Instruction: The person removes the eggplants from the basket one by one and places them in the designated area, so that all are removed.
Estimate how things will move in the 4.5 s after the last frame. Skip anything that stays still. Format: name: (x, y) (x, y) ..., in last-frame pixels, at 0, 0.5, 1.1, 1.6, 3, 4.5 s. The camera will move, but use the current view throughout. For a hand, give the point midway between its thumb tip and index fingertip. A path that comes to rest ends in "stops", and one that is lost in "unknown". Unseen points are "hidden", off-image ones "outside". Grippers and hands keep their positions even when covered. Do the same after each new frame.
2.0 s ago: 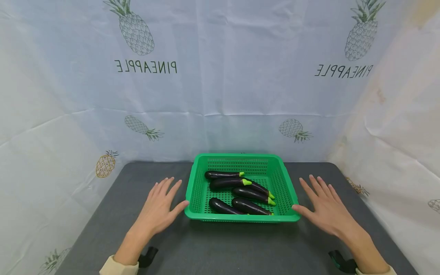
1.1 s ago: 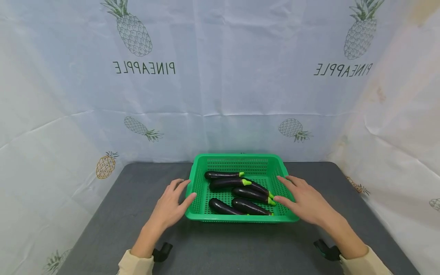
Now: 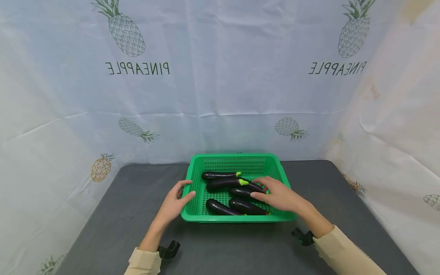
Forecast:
dark purple eggplant: (247, 207) (247, 207) (245, 209) (245, 208) (247, 202) (279, 181)
right hand: (252, 191) (247, 198) (242, 202) (239, 205) (243, 203) (276, 184)

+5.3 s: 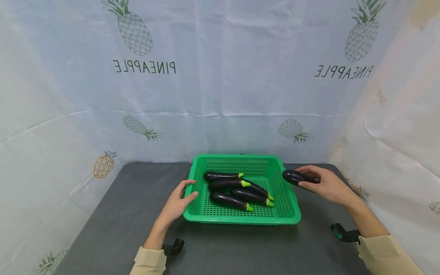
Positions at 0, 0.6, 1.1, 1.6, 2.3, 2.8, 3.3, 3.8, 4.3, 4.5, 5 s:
dark purple eggplant: (302, 179) (308, 181) (308, 188) (306, 190) (314, 200) stops
right hand: (300, 179) (309, 181) (305, 188) (303, 192) (303, 189) (303, 180) (298, 175) (290, 174) (282, 173) (278, 174) (274, 176)

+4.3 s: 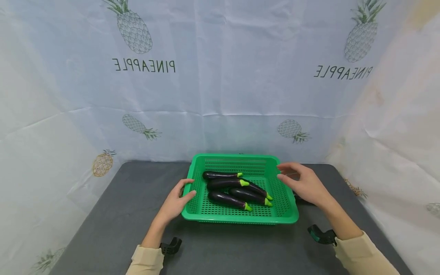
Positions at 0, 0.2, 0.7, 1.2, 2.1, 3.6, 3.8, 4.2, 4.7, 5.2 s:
right hand: (280, 173) (276, 174) (273, 176) (263, 173) (247, 168) (220, 180) (218, 182) (218, 186) (220, 184) (226, 181)

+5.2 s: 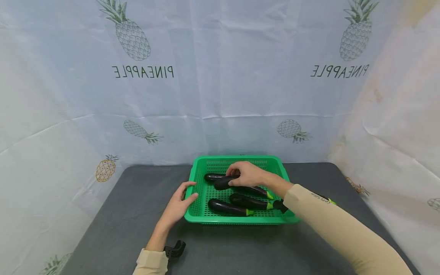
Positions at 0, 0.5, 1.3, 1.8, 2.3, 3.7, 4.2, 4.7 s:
dark purple eggplant: (231, 183) (237, 185) (254, 183) (276, 182) (295, 184) (315, 202) (312, 207) (312, 207)
right hand: (227, 182) (235, 186) (258, 184) (278, 183) (297, 185) (315, 206) (310, 210) (311, 210)

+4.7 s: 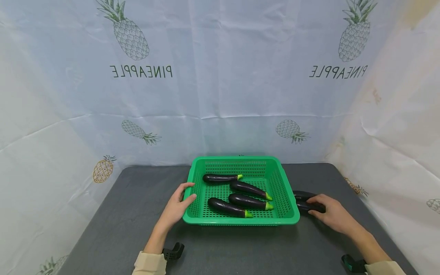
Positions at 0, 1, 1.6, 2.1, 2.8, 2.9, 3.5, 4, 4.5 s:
right hand: (310, 211) (303, 190) (283, 185) (266, 183) (249, 189) (248, 191) (243, 198) (240, 203) (240, 203)

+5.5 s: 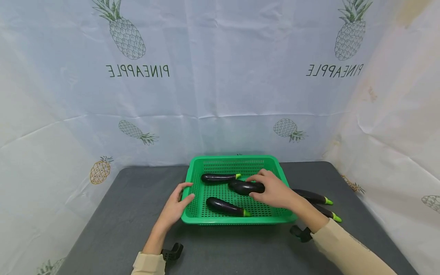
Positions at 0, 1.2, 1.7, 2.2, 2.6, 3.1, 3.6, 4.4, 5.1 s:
dark purple eggplant: (253, 189) (284, 182) (294, 180) (305, 176) (308, 175) (305, 176) (303, 180) (303, 187) (305, 188)
right hand: (249, 191) (282, 184) (293, 181) (304, 177) (307, 176) (304, 177) (301, 181) (303, 184) (305, 178)

